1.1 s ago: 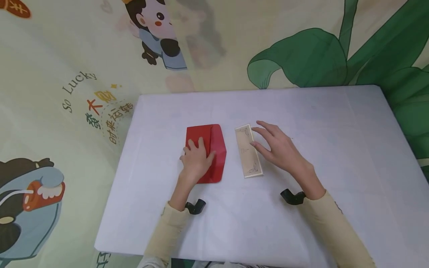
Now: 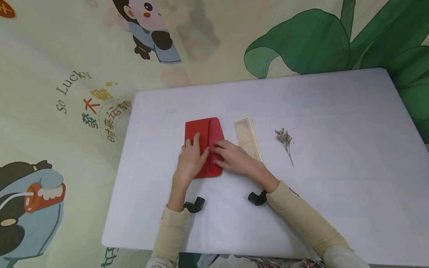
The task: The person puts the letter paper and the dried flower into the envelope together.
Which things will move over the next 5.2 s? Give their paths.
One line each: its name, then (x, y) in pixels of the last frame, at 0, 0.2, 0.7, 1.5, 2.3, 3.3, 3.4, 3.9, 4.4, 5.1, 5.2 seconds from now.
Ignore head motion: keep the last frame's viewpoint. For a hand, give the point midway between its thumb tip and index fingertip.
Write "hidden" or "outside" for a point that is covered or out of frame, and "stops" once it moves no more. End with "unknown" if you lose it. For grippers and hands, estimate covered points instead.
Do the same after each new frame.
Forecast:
left hand: (202, 142) (205, 142) (207, 150) (207, 163) stops
right hand: (212, 156) (212, 159) (212, 159) (212, 160) (221, 159) (250, 140) (250, 142) (249, 146) (255, 140) stops

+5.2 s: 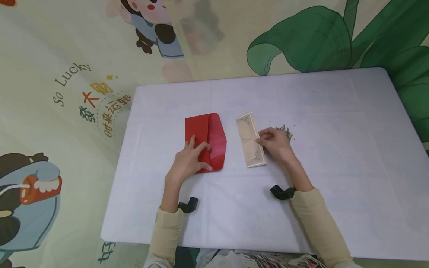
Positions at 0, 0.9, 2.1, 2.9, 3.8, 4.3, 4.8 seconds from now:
folded cream letter paper: (251, 140) (232, 141) (217, 141) (211, 142) (207, 142) hidden hidden
right hand: (257, 138) (238, 141) (222, 141) (215, 142) (207, 143) stops

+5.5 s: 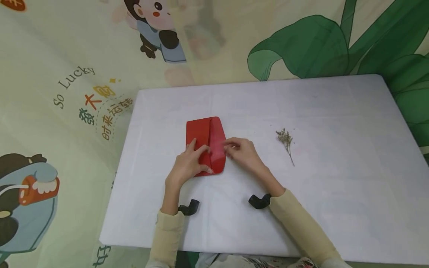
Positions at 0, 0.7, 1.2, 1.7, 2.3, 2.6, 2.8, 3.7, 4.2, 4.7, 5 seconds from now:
dried flower sprig: (287, 142) (287, 142) (287, 142) (287, 142) (287, 139) (287, 138) (287, 138) (266, 140) (252, 139) (243, 140) (237, 140)
right hand: (223, 146) (253, 133) (273, 137) (283, 141) (288, 140) (290, 141) (289, 140) (267, 139) (252, 139) (243, 139) (237, 140)

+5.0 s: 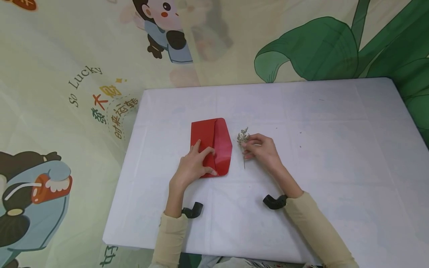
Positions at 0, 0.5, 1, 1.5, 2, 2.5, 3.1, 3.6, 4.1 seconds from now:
dried flower sprig: (243, 142) (235, 142) (230, 141) (227, 142) (225, 143) (220, 145) (217, 144) stops
right hand: (243, 143) (234, 143) (229, 144) (225, 146) (223, 146) (219, 147) (217, 145) (213, 147) (211, 148)

